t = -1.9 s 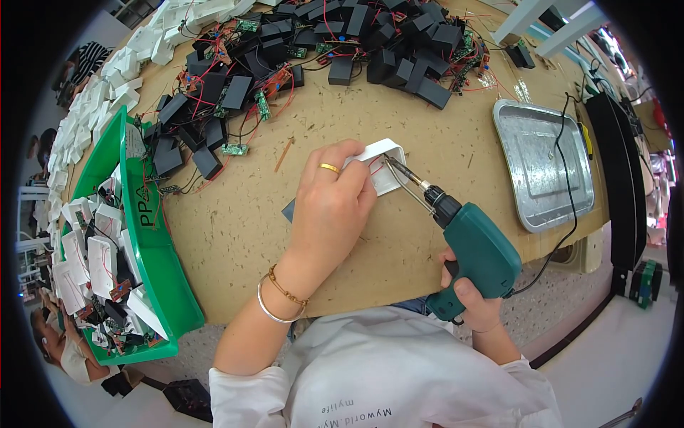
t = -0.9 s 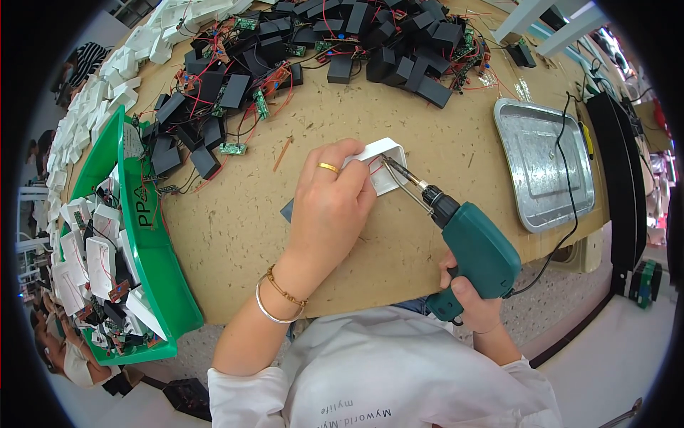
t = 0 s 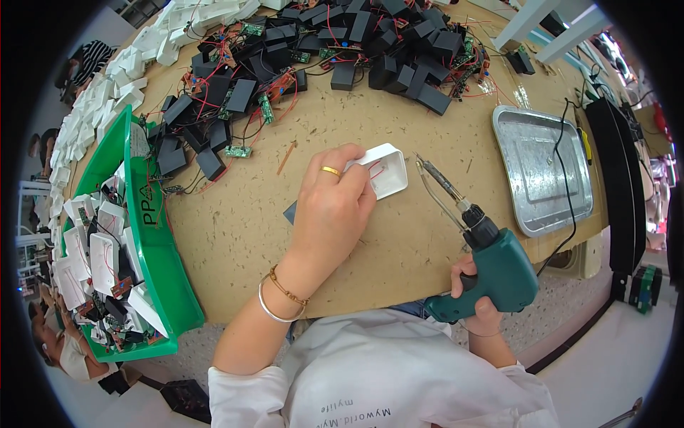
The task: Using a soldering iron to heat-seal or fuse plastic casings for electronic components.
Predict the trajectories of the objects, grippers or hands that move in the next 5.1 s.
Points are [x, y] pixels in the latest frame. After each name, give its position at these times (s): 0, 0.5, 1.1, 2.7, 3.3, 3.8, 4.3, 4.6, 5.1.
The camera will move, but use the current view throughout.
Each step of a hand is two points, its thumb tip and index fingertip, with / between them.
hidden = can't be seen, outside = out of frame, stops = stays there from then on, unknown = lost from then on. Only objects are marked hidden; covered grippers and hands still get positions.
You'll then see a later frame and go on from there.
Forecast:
green soldering gun: [500, 267] [500, 263] [500, 247] [525, 251] [519, 229] [513, 227] [561, 217] [556, 188] [591, 192]
white plastic casing: [379, 172] [368, 175] [47, 274] hidden [62, 267] stops
black box module with wires: [293, 213] [159, 271] [90, 310] hidden hidden hidden hidden hidden hidden
white plastic casing: hidden hidden hidden [208, 47] [194, 57] [157, 33] outside [463, 210] [509, 187]
white plastic casing: hidden hidden hidden hidden hidden [150, 36] [270, 17] [408, 198] [269, 60]
left hand: [361, 182]/[360, 181] [359, 205]/[358, 168] [56, 265]/[42, 272] [190, 57]/[188, 43] [196, 69]/[185, 47] [162, 34]/[137, 48] [288, 21]/[288, 0] [427, 269]/[415, 181] [284, 91]/[253, 68]
right hand: [483, 306]/[462, 267] [483, 303]/[462, 261] [491, 283]/[468, 244] [505, 270]/[486, 259] [523, 257]/[497, 230] [518, 252]/[492, 224] [530, 271]/[518, 205] [474, 264]/[507, 141] [536, 213]/[539, 145]

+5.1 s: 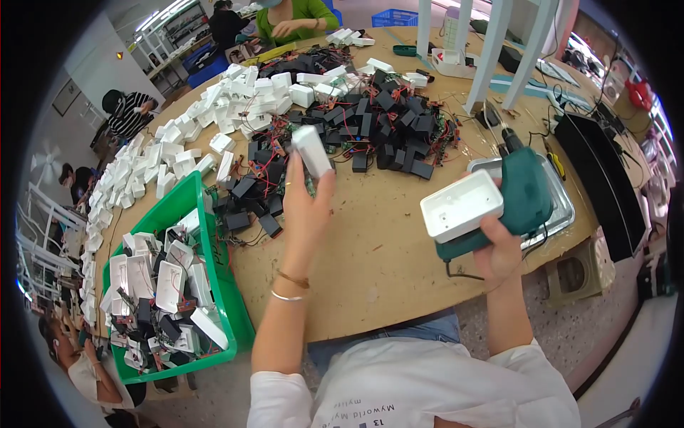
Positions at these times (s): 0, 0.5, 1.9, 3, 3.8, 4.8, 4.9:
green soldering gun: [526, 190] [479, 243] [479, 203] [493, 217] [483, 229] stops
white plastic casing: [462, 207] [370, 236] [342, 233] stops
white plastic casing: [313, 152] [331, 140] stops
black box module with wires: hidden hidden hidden [248, 206] [341, 283] hidden hidden
left hand: [325, 173]/[302, 156] [355, 222]/[361, 210] [467, 281]/[464, 261] [233, 171]/[236, 172] [308, 223]/[321, 231] [397, 282]/[401, 294] [402, 286]/[406, 293]
right hand: [485, 217]/[485, 177] [427, 273]/[445, 220] [477, 266]/[482, 226] [493, 247]/[464, 229] [481, 259]/[453, 237] [429, 279]/[445, 233] [429, 279]/[445, 233]

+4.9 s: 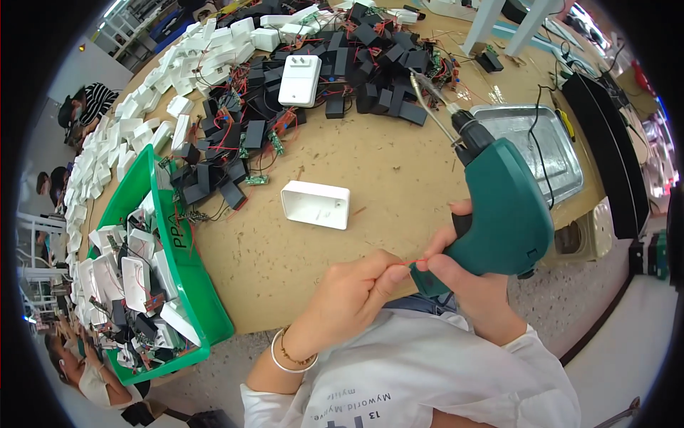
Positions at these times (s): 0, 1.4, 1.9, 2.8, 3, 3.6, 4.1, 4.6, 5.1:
green soldering gun: [504, 207] [505, 246] [500, 270] [476, 276] [474, 274] [474, 270] [475, 269] [481, 272] [479, 276]
white plastic casing: [315, 204] [362, 216] [365, 213] [366, 213] [366, 213] [367, 212] [367, 213] [367, 213] [361, 215]
left hand: [396, 269]/[400, 274] [360, 228]/[350, 226] [363, 226]/[352, 223] unknown
right hand: [431, 261]/[452, 200] [496, 289]/[468, 248] [484, 310]/[463, 268] [454, 308]/[448, 275] [453, 307]/[448, 275] [451, 302]/[450, 281] [455, 299]/[451, 283] [458, 305]/[451, 280] [458, 307]/[448, 281]

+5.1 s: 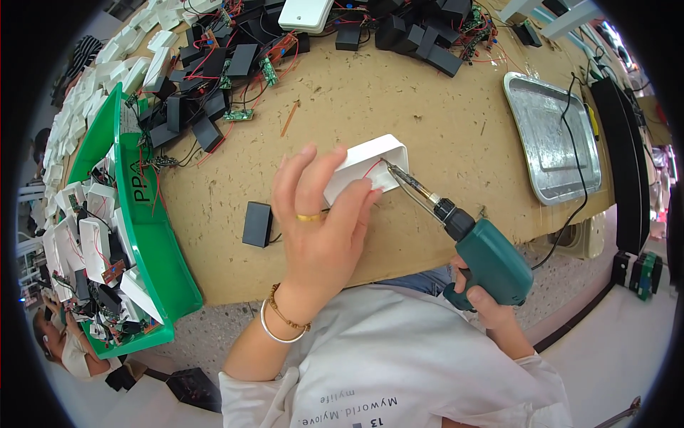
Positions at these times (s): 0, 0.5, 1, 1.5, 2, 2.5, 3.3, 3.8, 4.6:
green soldering gun: [494, 260] [490, 259] [490, 261] [486, 261] [486, 255] [486, 255] [523, 263] [521, 233] [514, 229]
white plastic casing: [369, 168] [370, 166] [373, 165] [373, 165] [375, 165] [373, 165] [376, 163] [52, 216] [61, 230]
white plastic casing: [306, 12] [306, 12] [306, 12] [306, 12] [306, 12] [306, 12] [306, 12] [306, 12] outside
black box module with wires: [258, 224] [261, 223] [264, 223] [264, 223] [264, 223] [264, 223] [264, 223] [131, 246] [94, 262]
left hand: [365, 196]/[358, 184] [371, 182]/[363, 176] [363, 176]/[362, 171] [362, 178]/[361, 173] [364, 178]/[362, 172] [363, 177]/[361, 172] [376, 184]/[369, 164] [69, 225]/[39, 229] outside
right hand: [468, 294]/[456, 259] [461, 294]/[454, 258] [455, 293]/[454, 254] [452, 292]/[453, 254] [452, 286]/[452, 271] [451, 287]/[453, 266] [493, 304]/[475, 256] [503, 263]/[484, 224] [497, 262]/[480, 224]

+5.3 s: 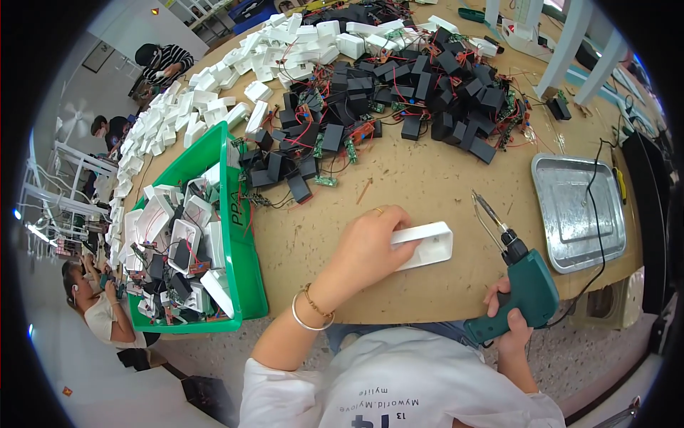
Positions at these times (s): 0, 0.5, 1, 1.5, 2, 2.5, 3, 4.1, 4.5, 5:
green soldering gun: [531, 287] [530, 282] [531, 282] [533, 280] [536, 286] [543, 296] [537, 308] [506, 297] stops
white plastic casing: [421, 246] [418, 212] [418, 212] [418, 212] [429, 219] [422, 210] stops
black box module with wires: hidden hidden [305, 137] [316, 176] [331, 229] stops
left hand: [410, 236]/[406, 223] [275, 120]/[276, 106] [303, 118]/[305, 109] [365, 174]/[365, 170] [424, 228]/[418, 224] [416, 236]/[415, 230] [412, 233]/[410, 229] [421, 232]/[417, 224] stops
right hand: [514, 312]/[503, 282] [515, 308]/[501, 281] [516, 308]/[504, 281] [519, 308]/[506, 277] [523, 314]/[507, 284] [525, 325]/[511, 293] [515, 339]/[504, 303] [478, 322]/[488, 288] [476, 319]/[487, 288] [479, 317]/[486, 290]

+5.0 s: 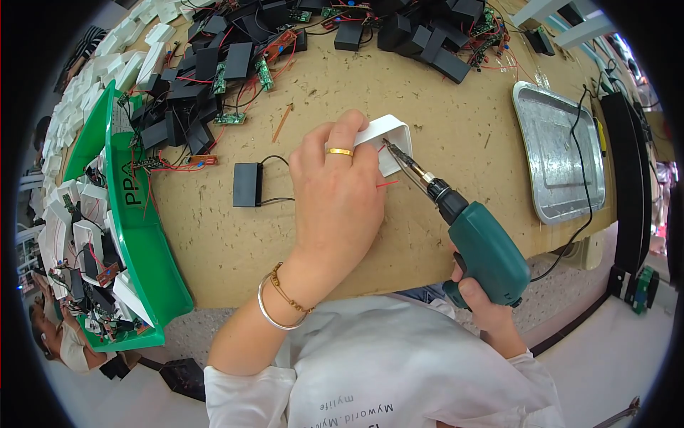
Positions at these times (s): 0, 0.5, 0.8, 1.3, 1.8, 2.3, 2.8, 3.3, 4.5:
green soldering gun: [486, 249] [490, 245] [491, 246] [491, 244] [499, 249] [499, 250] [497, 252] [494, 252] [497, 235]
white plastic casing: [379, 147] [378, 147] [380, 147] [378, 147] [379, 146] [377, 145] [361, 152] [372, 147] [378, 145]
left hand: [372, 172]/[365, 158] [373, 174]/[365, 158] [374, 176]/[366, 158] [373, 174]/[365, 158] [372, 173]/[365, 160] [369, 170]/[362, 160] [340, 212]/[356, 183] [368, 163]/[357, 161] [367, 161]/[363, 155]
right hand: [456, 282]/[461, 245] [463, 279]/[458, 249] [463, 279]/[458, 250] [465, 277]/[459, 249] [473, 284]/[463, 245] [472, 285]/[462, 245] [471, 288]/[463, 245] [468, 287]/[458, 248] [475, 274]/[461, 234]

